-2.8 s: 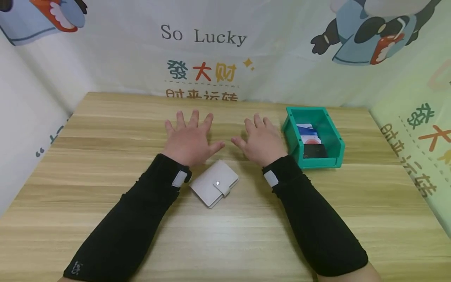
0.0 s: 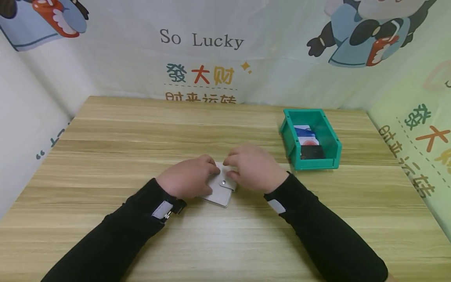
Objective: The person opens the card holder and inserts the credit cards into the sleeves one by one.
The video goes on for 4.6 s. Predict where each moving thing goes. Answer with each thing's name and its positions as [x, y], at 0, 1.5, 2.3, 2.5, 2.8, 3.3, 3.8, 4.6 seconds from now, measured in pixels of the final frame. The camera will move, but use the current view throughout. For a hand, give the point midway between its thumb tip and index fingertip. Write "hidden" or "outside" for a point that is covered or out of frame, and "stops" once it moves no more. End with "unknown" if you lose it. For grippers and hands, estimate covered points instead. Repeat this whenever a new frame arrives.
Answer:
cream card holder: [219, 185] [221, 182] [221, 182] [221, 182] [222, 182] [223, 182] [223, 181] [222, 176]
left hand: [210, 179] [215, 177] [215, 177] [215, 177] [215, 177] [225, 187] [224, 183] [215, 167]
right hand: [221, 168] [219, 178] [221, 177] [221, 178] [227, 178] [234, 178] [235, 177] [235, 170]

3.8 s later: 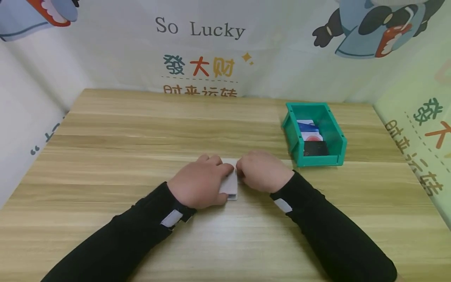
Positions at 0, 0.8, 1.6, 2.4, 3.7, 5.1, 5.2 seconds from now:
cream card holder: [223, 179] [222, 173] [215, 168] stops
left hand: [224, 180] [214, 165] [195, 161] [198, 164] stops
right hand: [235, 174] [235, 167] [240, 165] [240, 165] [297, 139] [299, 144] [299, 143]

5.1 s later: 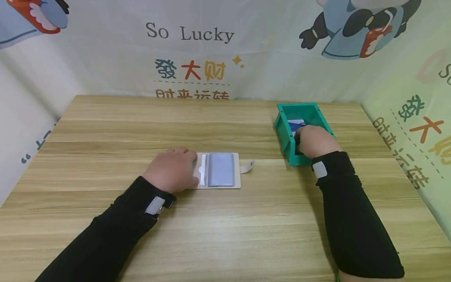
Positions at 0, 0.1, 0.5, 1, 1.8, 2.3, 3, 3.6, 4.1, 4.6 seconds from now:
black credit card: [300, 149] [300, 149] [300, 147] [300, 142] [305, 115] [274, 120] [232, 141] [216, 145] [200, 150] [199, 161]
left hand: [193, 167] [193, 167] [193, 167] [193, 168] [195, 162] [200, 153] [214, 142] [207, 139] [193, 139] [193, 149]
right hand: [291, 143] [291, 143] [290, 142] [289, 136] [299, 115] [274, 112] [234, 131] [221, 139] [218, 166] [224, 171]

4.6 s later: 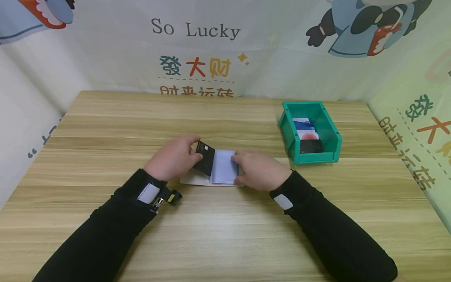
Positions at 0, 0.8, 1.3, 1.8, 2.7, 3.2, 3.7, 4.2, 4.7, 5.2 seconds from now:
black credit card: [204, 158] [204, 162] [206, 164] [209, 165] [220, 166] [223, 166] [224, 167] [223, 166] [223, 166] [221, 162]
left hand: [197, 147] [200, 149] [202, 151] [203, 153] [208, 157] [212, 158] [211, 157] [211, 157] [212, 159] [221, 159]
right hand: [228, 169] [228, 169] [228, 169] [227, 169] [227, 169] [227, 166] [226, 164] [224, 159] [224, 156] [224, 147]

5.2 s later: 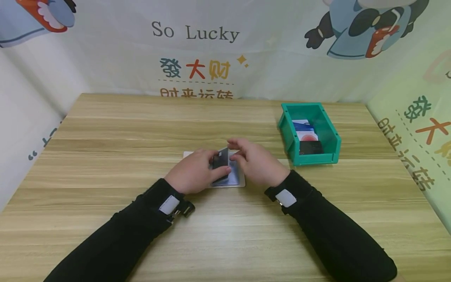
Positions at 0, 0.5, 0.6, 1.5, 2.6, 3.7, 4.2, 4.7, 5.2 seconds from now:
black credit card: [221, 164] [214, 161] [213, 161] [207, 165] stops
left hand: [221, 160] [216, 157] [213, 155] [202, 153] [207, 164] unknown
right hand: [224, 148] [221, 154] [221, 161] [227, 170] [249, 144] [291, 146] [293, 145] [294, 143] [292, 137]

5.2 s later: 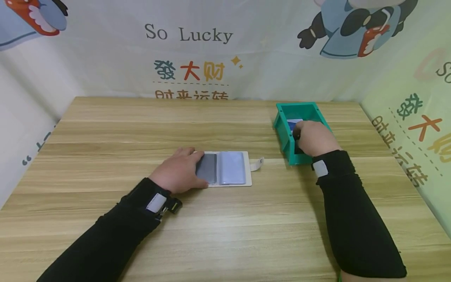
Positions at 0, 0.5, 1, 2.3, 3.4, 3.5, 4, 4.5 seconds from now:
black credit card: [299, 143] [301, 140] [301, 138] [300, 135] [301, 133] [300, 131] [294, 118] [254, 135]
right hand: [287, 137] [286, 136] [286, 132] [287, 129] [289, 125] [290, 123] [288, 108] [242, 139]

